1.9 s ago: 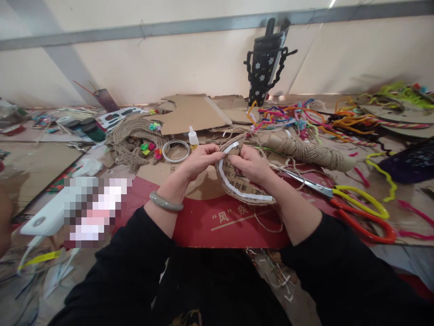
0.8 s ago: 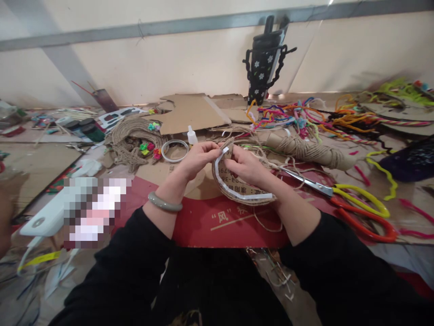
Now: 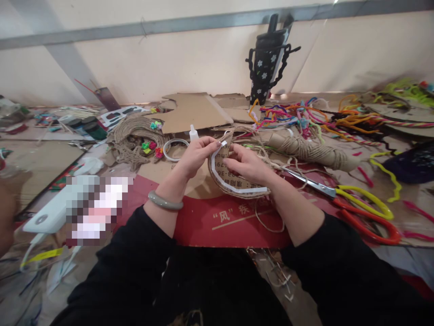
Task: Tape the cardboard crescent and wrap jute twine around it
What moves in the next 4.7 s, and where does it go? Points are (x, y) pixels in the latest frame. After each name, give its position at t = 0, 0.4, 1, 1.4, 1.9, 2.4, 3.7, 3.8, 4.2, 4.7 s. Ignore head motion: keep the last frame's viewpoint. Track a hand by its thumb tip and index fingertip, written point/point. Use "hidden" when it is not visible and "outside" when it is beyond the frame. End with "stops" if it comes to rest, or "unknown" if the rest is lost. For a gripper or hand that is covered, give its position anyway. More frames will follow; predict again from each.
cardboard crescent with white tape and twine: (223, 179) (214, 173) (221, 158) (220, 157) (222, 159) (226, 149) (229, 143) (229, 143) (228, 143) (231, 133)
left hand: (225, 143)/(218, 149) (218, 134)/(212, 142) (221, 145)/(217, 146) (218, 149)/(217, 149) (219, 149)/(216, 150) (224, 150)/(222, 150) (227, 155)/(227, 153) (227, 156)/(228, 154) (227, 156)/(228, 154) (229, 154)/(228, 152)
right hand: (223, 160)/(221, 158) (221, 161)/(224, 168) (225, 159)/(227, 163) (226, 162)/(226, 165) (225, 163)/(222, 164) (228, 155)/(225, 156) (229, 152)/(226, 152) stops

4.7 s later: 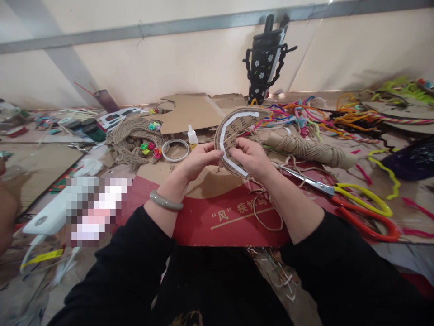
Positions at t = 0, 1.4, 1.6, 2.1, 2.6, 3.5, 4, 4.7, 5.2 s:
cardboard crescent with white tape and twine: (229, 133) (221, 113) (216, 109) (211, 106) (246, 129) (226, 148) (225, 149) (229, 145) (230, 144)
left hand: (226, 153)/(226, 151) (222, 149)/(222, 146) (218, 144)/(216, 143) (215, 143)/(214, 141) (229, 160)/(229, 160) (225, 144)/(222, 152) (225, 142)/(221, 150) stops
right hand: (228, 151)/(225, 152) (229, 145)/(225, 149) (226, 150)/(226, 156) (227, 145)/(229, 158) (240, 130)/(242, 151) (227, 147)/(225, 138) (225, 150)/(226, 137) (231, 144)/(234, 155) (231, 144)/(233, 152)

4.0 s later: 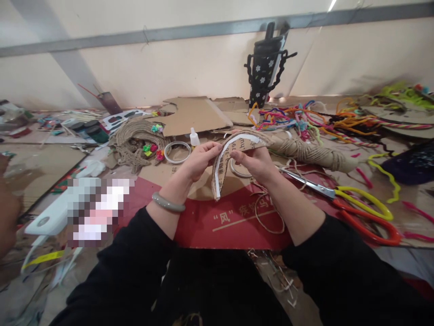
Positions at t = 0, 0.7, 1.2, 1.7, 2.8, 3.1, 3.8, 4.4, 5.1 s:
cardboard crescent with white tape and twine: (227, 151) (231, 147) (233, 147) (230, 149) (226, 156) (222, 159) (221, 165) (220, 172) (221, 182)
right hand: (228, 152)/(228, 139) (234, 146)/(236, 158) (233, 147)/(235, 154) (231, 149)/(233, 157) (229, 149)/(231, 156) (227, 152)/(229, 158) (228, 153)/(231, 158) (224, 159)/(230, 164) (223, 158)/(230, 168)

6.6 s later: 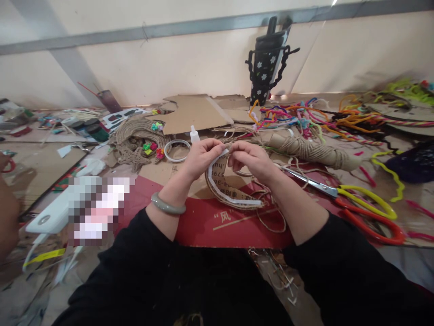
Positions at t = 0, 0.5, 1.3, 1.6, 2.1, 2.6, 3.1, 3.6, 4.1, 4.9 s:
cardboard crescent with white tape and twine: (217, 185) (217, 189) (218, 188) (219, 190) (218, 183) (216, 170) (223, 163) (224, 160) (229, 152) (235, 139)
left hand: (227, 146)/(224, 152) (229, 150)/(225, 157) (230, 150)/(225, 157) (232, 149)/(226, 156) (229, 146)/(224, 152) (223, 138)/(219, 147) (225, 139)/(222, 146) (225, 140)/(222, 147) (228, 143)/(225, 149) (230, 145)/(224, 154)
right hand: (231, 156)/(228, 157) (228, 147)/(233, 158) (230, 140)/(234, 159) (228, 144)/(233, 157) (235, 137)/(238, 152) (241, 133)/(239, 145) (229, 148)/(232, 165) (231, 146)/(232, 163) (232, 145)/(235, 160) (231, 147)/(234, 160)

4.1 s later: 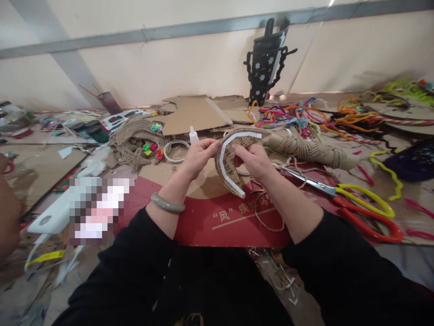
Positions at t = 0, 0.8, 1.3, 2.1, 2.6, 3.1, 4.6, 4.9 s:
cardboard crescent with white tape and twine: (228, 152) (233, 139) (236, 137) (241, 133) (241, 131) (246, 128) (239, 131) (239, 126)
left hand: (226, 143)/(223, 150) (228, 146)/(223, 154) (229, 148)/(222, 158) (232, 151)/(225, 163) (232, 152)/(224, 164) (232, 153)/(225, 165) (230, 149)/(222, 161) (227, 146)/(222, 160)

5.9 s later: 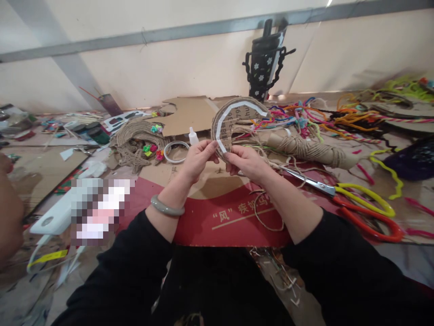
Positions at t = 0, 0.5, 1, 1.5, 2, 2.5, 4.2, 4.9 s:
cardboard crescent with white tape and twine: (229, 116) (238, 128) (243, 130) (227, 147) (225, 145) (223, 153) (207, 174) (212, 176)
left hand: (220, 140)/(218, 151) (225, 148)/(222, 155) (229, 150)/(226, 160) (222, 143)/(221, 152) (222, 141)/(221, 153) (218, 137)/(220, 152) (206, 170)/(206, 173) (182, 185)/(183, 184)
right hand: (220, 155)/(225, 163) (227, 142)/(235, 155) (234, 135)/(236, 153) (226, 146)/(231, 162) (233, 138)/(234, 156) (229, 143)/(233, 160) (228, 176)/(230, 156) (235, 190)/(243, 176)

